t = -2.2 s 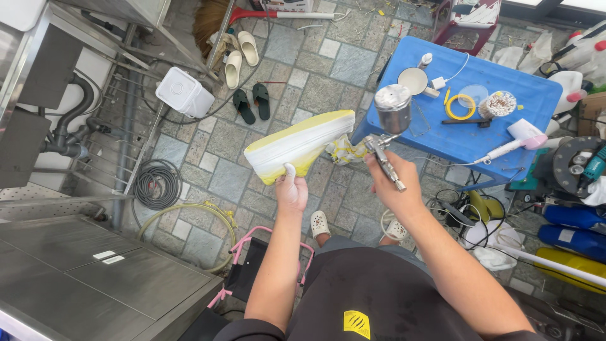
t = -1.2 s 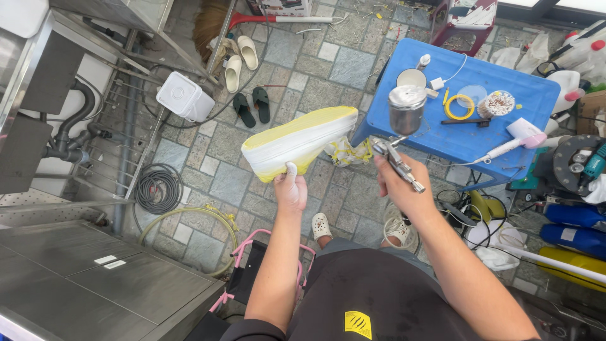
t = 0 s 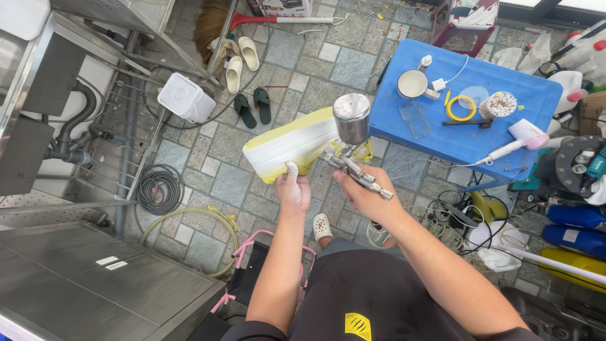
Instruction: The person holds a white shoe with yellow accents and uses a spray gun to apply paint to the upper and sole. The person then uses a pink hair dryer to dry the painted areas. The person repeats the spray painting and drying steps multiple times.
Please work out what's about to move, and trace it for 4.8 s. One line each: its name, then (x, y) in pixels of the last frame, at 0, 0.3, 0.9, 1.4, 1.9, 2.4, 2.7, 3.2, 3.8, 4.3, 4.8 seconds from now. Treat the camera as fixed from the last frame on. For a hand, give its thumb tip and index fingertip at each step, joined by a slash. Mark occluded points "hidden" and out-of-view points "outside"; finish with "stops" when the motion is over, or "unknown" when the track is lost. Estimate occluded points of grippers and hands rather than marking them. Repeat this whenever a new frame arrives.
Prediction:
white sneaker masked with yellow tape: (296, 144) (299, 141) (301, 139) (297, 140) (298, 138) (301, 140) (301, 141) (301, 140) (300, 141) (297, 141) (315, 171)
metal spray gun with paint cup: (353, 149) (396, 137) (389, 135) (337, 145) (405, 127) (402, 130) (381, 137) (418, 128) (366, 140) (374, 136) (449, 146)
left hand: (291, 163)/(288, 152) (287, 163)/(284, 150) (289, 161)/(287, 148) (296, 158)/(291, 147) (281, 154)/(283, 143) (275, 156)/(280, 144) (274, 158)/(280, 146) (271, 158)/(281, 145) (274, 158)/(281, 145) (272, 160)/(278, 146) (281, 168)/(300, 163)
right hand: (336, 174)/(345, 190) (373, 155)/(374, 168) (369, 151)/(374, 157) (322, 170)/(327, 181) (383, 143)/(388, 147) (381, 148)/(382, 156) (362, 161)/(363, 172) (395, 147)/(397, 161) (354, 163)/(360, 169) (360, 160)/(364, 166) (415, 156)/(414, 157)

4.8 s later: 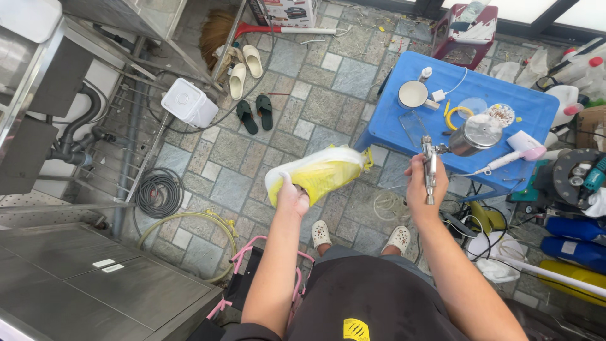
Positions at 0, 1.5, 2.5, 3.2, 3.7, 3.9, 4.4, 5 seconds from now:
white sneaker masked with yellow tape: (316, 175) (294, 149) (293, 154) (293, 156) (295, 158) (295, 156) (307, 158) (304, 154)
metal spray gun with paint cup: (449, 152) (365, 160) (384, 141) (375, 168) (389, 139) (381, 152) (403, 140) (368, 172)
left hand: (283, 171)/(302, 167) (261, 137)/(250, 140) (269, 142)/(258, 147) (269, 146)/(259, 151) (272, 148)/(263, 153) (272, 146)/(262, 152) (290, 156)/(273, 154) (285, 152)/(268, 154)
right hand: (415, 160)/(415, 161) (366, 188)/(378, 187) (375, 162)/(383, 159) (374, 191)/(383, 196) (380, 163)/(388, 165) (378, 174)/(386, 179) (390, 156)/(402, 157) (371, 195)/(379, 198)

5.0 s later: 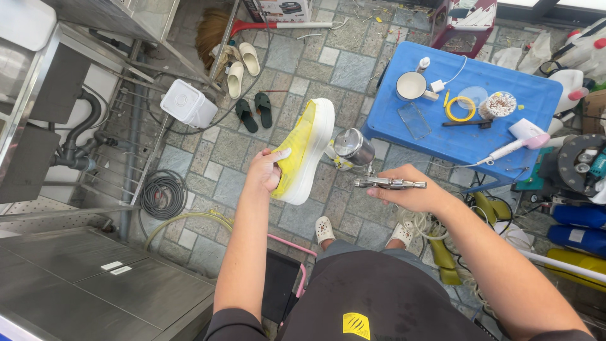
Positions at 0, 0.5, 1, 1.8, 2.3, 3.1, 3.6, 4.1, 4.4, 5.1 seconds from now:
metal spray gun with paint cup: (368, 169) (386, 128) (369, 145) (361, 159) (386, 116) (363, 183) (366, 138) (376, 139) (359, 177) (388, 130)
left hand: (286, 150)/(269, 152) (289, 157)/(274, 154) (289, 155)/(276, 154) (286, 154)/(286, 152) (292, 167)/(276, 161) (283, 146)/(286, 144) (291, 164)/(276, 161) (294, 171)/(273, 159) (282, 155)/(279, 153) (296, 171)/(277, 158)
right hand: (371, 191)/(380, 195) (382, 152)/(390, 157) (370, 169)/(379, 168) (369, 183)/(371, 184) (380, 139)/(386, 131) (372, 206)/(387, 204) (369, 162)/(376, 163) (372, 160)/(382, 164) (364, 201)/(372, 200) (377, 152)/(390, 154)

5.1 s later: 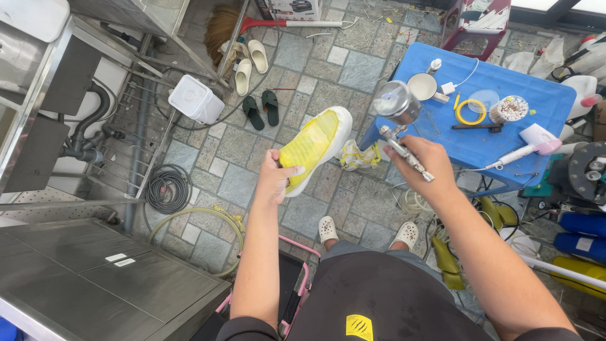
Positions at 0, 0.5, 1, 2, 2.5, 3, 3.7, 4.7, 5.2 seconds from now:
white sneaker masked with yellow tape: (313, 150) (299, 155) (300, 157) (303, 156) (309, 146) (312, 144) (300, 124) (299, 116) (298, 115)
metal spray gun with paint cup: (396, 129) (392, 158) (398, 135) (401, 137) (382, 162) (368, 161) (360, 169) (372, 161) (382, 146)
left hand: (301, 168)/(283, 156) (280, 143)/(273, 145) (289, 143)/(266, 149) (274, 134)/(275, 144) (273, 135)/(278, 138) (273, 140)/(277, 152) (265, 124)/(277, 122) (258, 127)/(279, 129) (258, 129)/(282, 131)
right hand: (385, 151)/(397, 153) (401, 184)/(405, 185) (396, 159)/(404, 160) (396, 159)/(402, 160) (382, 184)/(392, 185) (373, 183)/(380, 182) (362, 190)/(373, 188) (359, 182)/(366, 190) (364, 168)/(368, 171)

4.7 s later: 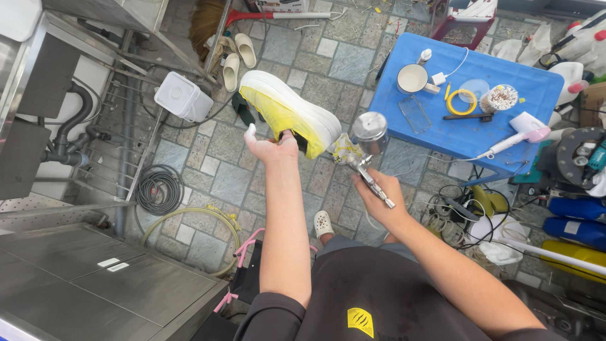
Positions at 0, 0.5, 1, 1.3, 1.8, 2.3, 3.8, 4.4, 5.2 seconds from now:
white sneaker masked with yellow tape: (290, 112) (289, 111) (292, 115) (294, 117) (290, 117) (294, 122) (287, 145) (272, 136) (301, 158)
metal spray gun with paint cup: (365, 156) (376, 141) (363, 173) (377, 132) (367, 171) (379, 137) (414, 164) (390, 187) (363, 173)
left hand: (249, 123)/(270, 126) (249, 126)/(273, 127) (247, 126)/(266, 130) (252, 126)/(270, 132) (246, 126)/(261, 135) (268, 119)/(277, 114) (272, 137)/(253, 125) (271, 148)/(264, 136) (294, 156)/(293, 149)
right hand: (353, 177)/(360, 185) (358, 163)/(362, 167) (370, 194)/(376, 194) (373, 152)/(382, 154) (375, 193)/(382, 191) (368, 155)/(376, 153) (400, 184)/(403, 191) (384, 207)/(387, 210) (364, 196)/(374, 204)

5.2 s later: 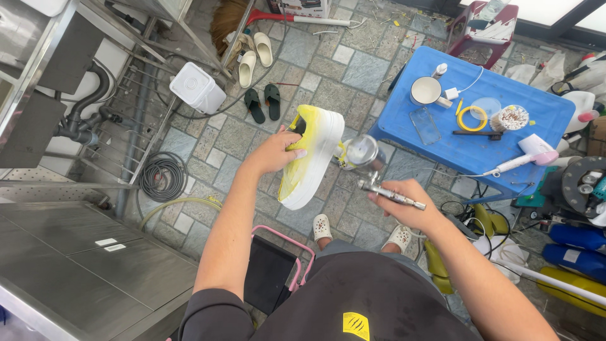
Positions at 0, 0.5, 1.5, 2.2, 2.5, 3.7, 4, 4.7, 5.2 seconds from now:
white sneaker masked with yellow tape: (311, 155) (314, 153) (323, 130) (325, 147) (320, 149) (312, 127) (316, 127) (314, 139) (310, 143)
metal spray gun with paint cup: (371, 174) (381, 146) (373, 142) (389, 138) (371, 176) (372, 163) (383, 152) (380, 157) (386, 179)
left hand: (304, 153)/(304, 146) (307, 154)/(305, 145) (324, 142)/(318, 135) (321, 151)/(318, 144) (312, 141)/(313, 136) (314, 127)/(308, 128) (317, 129)/(310, 128) (306, 143)/(306, 146) (293, 145)/(295, 141)
right hand: (371, 196)/(380, 205) (372, 168)/(380, 170) (356, 162)/(360, 175) (372, 159)/(376, 165) (378, 199)/(382, 199) (362, 184)/(368, 195) (364, 169)/(366, 180) (362, 175)/(366, 181) (374, 198)/(380, 205)

